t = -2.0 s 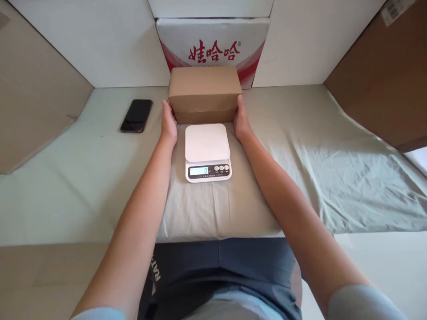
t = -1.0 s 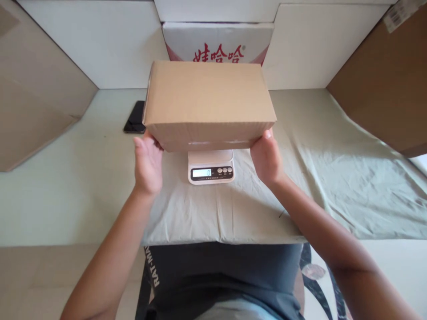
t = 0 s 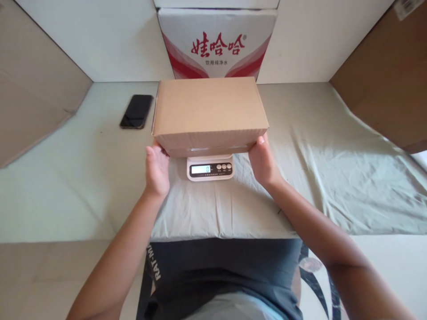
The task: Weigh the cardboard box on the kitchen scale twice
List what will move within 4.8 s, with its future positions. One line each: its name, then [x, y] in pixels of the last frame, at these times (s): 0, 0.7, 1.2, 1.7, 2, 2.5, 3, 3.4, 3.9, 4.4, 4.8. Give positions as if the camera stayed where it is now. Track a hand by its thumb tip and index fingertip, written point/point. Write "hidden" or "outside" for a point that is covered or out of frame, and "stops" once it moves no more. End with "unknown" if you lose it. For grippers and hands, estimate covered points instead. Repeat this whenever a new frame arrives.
left hand: [144, 146]/[173, 134] [145, 146]/[174, 132] [130, 145]/[153, 122] [103, 149]/[134, 118] [102, 149]/[134, 119] [105, 148]/[135, 118] [108, 147]/[136, 117] stops
right hand: [258, 135]/[248, 110] [258, 134]/[248, 109] [271, 130]/[255, 107] [281, 128]/[269, 108] [279, 130]/[267, 110] [278, 130]/[267, 112] [277, 129]/[264, 112] stops

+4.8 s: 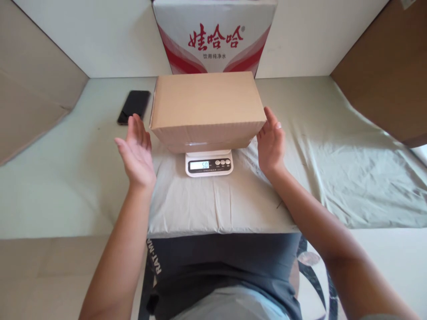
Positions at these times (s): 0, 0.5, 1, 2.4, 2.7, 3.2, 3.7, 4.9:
small brown cardboard box: [207, 111] [207, 111] [207, 111] [207, 111] [207, 111] [207, 111] [207, 111] [207, 69]
left hand: [104, 142]/[136, 114] [105, 143]/[135, 114] [103, 143]/[135, 115] [105, 140]/[138, 115] [107, 141]/[138, 115] [105, 141]/[138, 115] [106, 142]/[139, 115] [145, 73]/[174, 71]
right hand: [277, 123]/[262, 105] [278, 122]/[262, 106] [278, 122]/[262, 106] [276, 121]/[260, 106] [277, 120]/[260, 107] [275, 121]/[260, 108] [276, 121]/[260, 107] [254, 75]/[235, 68]

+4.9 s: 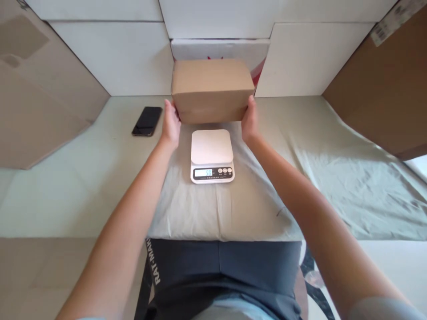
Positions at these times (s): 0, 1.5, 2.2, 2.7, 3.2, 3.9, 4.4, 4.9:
small brown cardboard box: [213, 91] [212, 104] [211, 104] [212, 103] [212, 104] [209, 90] [215, 122] [214, 126]
left hand: [162, 94]/[185, 92] [168, 108]/[185, 102] [157, 108]/[174, 102] [166, 109]/[180, 104] [167, 110]/[180, 104] [149, 114]/[176, 105] [162, 159]/[179, 134] [163, 160]/[177, 136]
right hand: [253, 96]/[237, 90] [240, 109]/[239, 99] [249, 107]/[246, 100] [244, 107]/[239, 100] [243, 108]/[237, 100] [250, 109]/[241, 88] [257, 144]/[248, 124] [254, 146]/[245, 127]

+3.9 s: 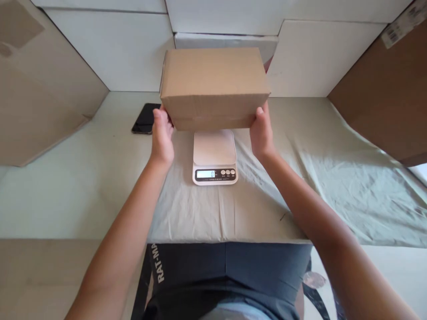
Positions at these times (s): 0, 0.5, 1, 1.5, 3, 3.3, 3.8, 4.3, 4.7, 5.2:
small brown cardboard box: [214, 89] [219, 122] [217, 126] stops
left hand: [151, 113]/[178, 103] [164, 161]/[181, 134] [165, 161]/[179, 136] [163, 162]/[179, 136] [155, 155]/[170, 133] [156, 155]/[169, 131] [154, 155]/[169, 131] [148, 154]/[169, 131] [154, 152]/[169, 131] [154, 153]/[174, 134]
right hand: [257, 110]/[247, 88] [263, 147]/[253, 126] [259, 148]/[250, 128] [258, 150]/[251, 126] [268, 148]/[264, 123] [268, 148]/[263, 122] [267, 148]/[261, 124] stops

